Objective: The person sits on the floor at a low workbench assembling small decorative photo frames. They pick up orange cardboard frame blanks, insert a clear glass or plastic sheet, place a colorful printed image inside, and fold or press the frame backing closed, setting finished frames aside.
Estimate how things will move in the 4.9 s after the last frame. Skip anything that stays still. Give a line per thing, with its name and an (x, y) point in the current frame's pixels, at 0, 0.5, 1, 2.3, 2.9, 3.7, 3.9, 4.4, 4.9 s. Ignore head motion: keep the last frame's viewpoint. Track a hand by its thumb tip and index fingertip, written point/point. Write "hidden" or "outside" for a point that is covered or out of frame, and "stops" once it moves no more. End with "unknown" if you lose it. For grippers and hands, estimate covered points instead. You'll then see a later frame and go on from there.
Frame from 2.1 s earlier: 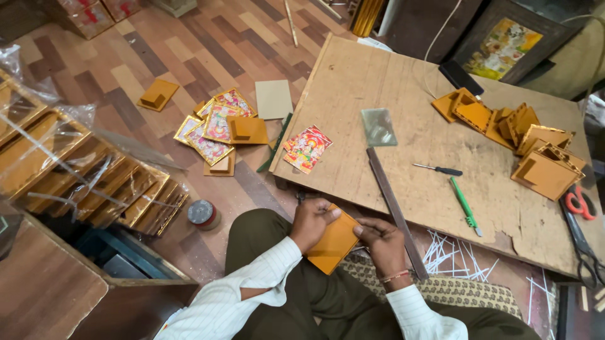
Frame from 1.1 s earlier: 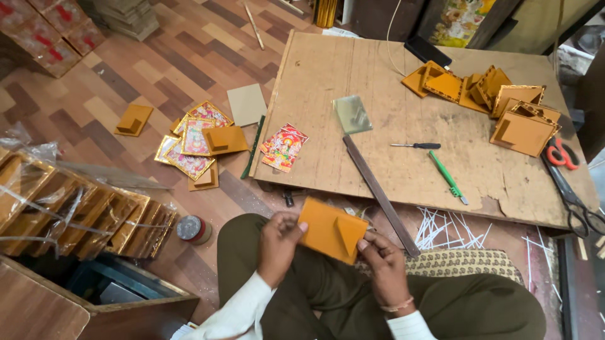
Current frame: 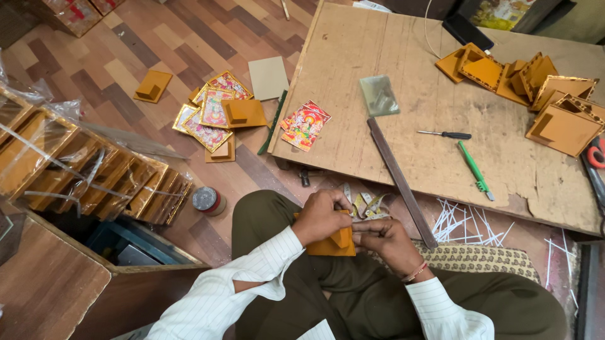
assembled photo frame with orange back: (331, 238) (329, 233) (332, 226) (347, 232) (358, 249) (209, 103) (208, 108) (205, 114) (205, 114)
gold photo frame rim: (565, 128) (565, 128) (565, 128) (565, 128) (565, 128) (565, 128) (565, 128) (565, 128) (524, 115)
orange frame backing with stand: (563, 130) (563, 130) (563, 130) (563, 130) (563, 130) (563, 130) (563, 130) (563, 130) (524, 115)
left hand: (348, 219)/(347, 210) (346, 212)/(343, 204) (334, 213)/(332, 196) (333, 208)/(334, 203) (355, 218)/(353, 214) (201, 105)/(198, 108) (230, 99)/(208, 94) (348, 168)/(346, 159) (353, 169)/(352, 159)
right hand: (358, 237)/(350, 230) (354, 232)/(353, 220) (361, 231)/(359, 218) (378, 228)/(369, 221) (381, 225)/(380, 216) (393, 225)/(392, 220) (386, 226)/(386, 220) (525, 130)/(552, 130) (495, 122)/(515, 116)

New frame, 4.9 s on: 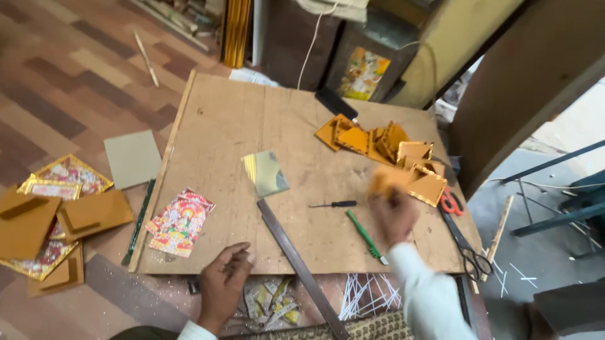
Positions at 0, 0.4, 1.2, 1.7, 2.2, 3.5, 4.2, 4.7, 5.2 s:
gold photo frame rim: (392, 182) (274, 283) (261, 290) (236, 279) (242, 272) (250, 256) (258, 257) (266, 260) (268, 265)
orange frame backing with stand: (392, 182) (273, 282) (262, 288) (284, 263) (332, 237) (336, 241) stops
small clear glass sheet: (266, 173) (266, 173) (266, 173) (266, 173) (266, 173) (273, 173) (259, 255) (268, 259) (269, 264)
left hand: (249, 260)/(247, 247) (268, 278)/(277, 259) (242, 285)/(251, 275) (220, 268)/(228, 263) (216, 267)/(221, 268) (230, 269)/(228, 262) (229, 269)/(230, 261) (241, 271)/(239, 262) (245, 273)/(247, 265)
right hand: (372, 192)/(386, 184) (294, 283)/(304, 266) (296, 282)/(287, 280) (316, 263)/(310, 266) (344, 234)/(350, 226) (289, 169)/(280, 160) (282, 255)/(284, 247) (286, 261)/(298, 244) (288, 266)/(284, 264)

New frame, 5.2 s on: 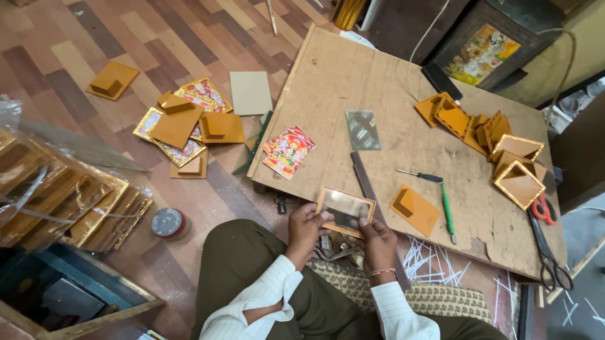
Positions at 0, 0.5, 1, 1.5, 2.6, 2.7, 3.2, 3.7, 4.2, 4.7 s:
gold photo frame rim: (345, 212) (331, 203) (334, 204) (329, 201) (341, 215) (336, 223) (325, 252) (349, 218) (335, 208) (339, 205)
orange frame backing with stand: (415, 210) (415, 210) (415, 210) (415, 210) (415, 210) (415, 210) (415, 210) (415, 210) (409, 200) (338, 205)
small clear glass sheet: (345, 212) (330, 203) (339, 200) (329, 201) hidden hidden hidden hidden hidden hidden
colorful deity print with white back: (288, 153) (288, 153) (284, 164) (363, 176) (341, 214) (336, 222) (324, 253) (348, 216) (334, 207) hidden
left hand: (326, 211)/(328, 205) (313, 204)/(316, 201) (307, 202)/(308, 203) (305, 201)/(309, 200) (320, 207)/(314, 198) (325, 205)/(312, 190) (340, 232)/(338, 226) (323, 208)/(321, 209) (316, 206)/(316, 205) (313, 206)/(319, 202)
right hand: (363, 218)/(359, 216) (341, 188)/(353, 176) (287, 190)/(287, 183) (373, 157)/(353, 149) (367, 221)/(366, 214) (364, 227)/(362, 220) (347, 239)/(345, 234) (375, 217)/(374, 213) (397, 205)/(403, 184) (331, 220)/(327, 200)

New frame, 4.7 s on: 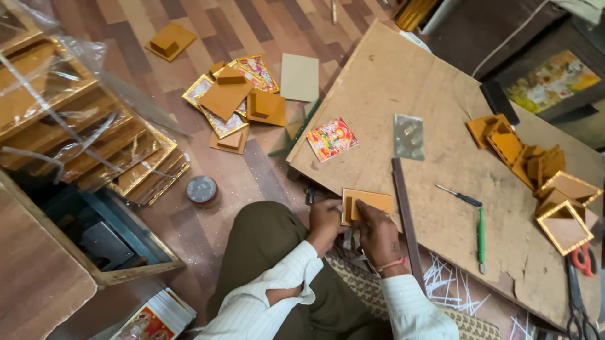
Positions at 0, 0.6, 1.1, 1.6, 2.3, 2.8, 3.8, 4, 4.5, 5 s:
gold photo frame rim: (368, 208) (369, 209) (379, 214) (371, 225) (334, 238) (337, 239) (351, 257) (347, 272) (364, 256) (391, 246)
orange frame backing with stand: (368, 208) (369, 209) (378, 212) (369, 223) (333, 236) (335, 237) (348, 255) (344, 269) (360, 252) hidden
left hand: (342, 203)/(347, 201) (344, 209)/(351, 205) (351, 212)/(360, 205) (343, 216)/(348, 209) (346, 226)/(349, 218) (352, 227)/(352, 214) (370, 233)/(370, 226) (366, 237)/(367, 233) (369, 227)/(373, 220) (367, 218)/(382, 225)
right hand: (358, 221)/(358, 200) (355, 224)/(359, 203) (365, 234)/(373, 215) (393, 238)/(389, 232) (372, 246)/(362, 235) (369, 243)/(369, 232) (379, 240)/(381, 230) (375, 247)/(376, 238) (386, 267)/(382, 254) (401, 283)/(406, 269)

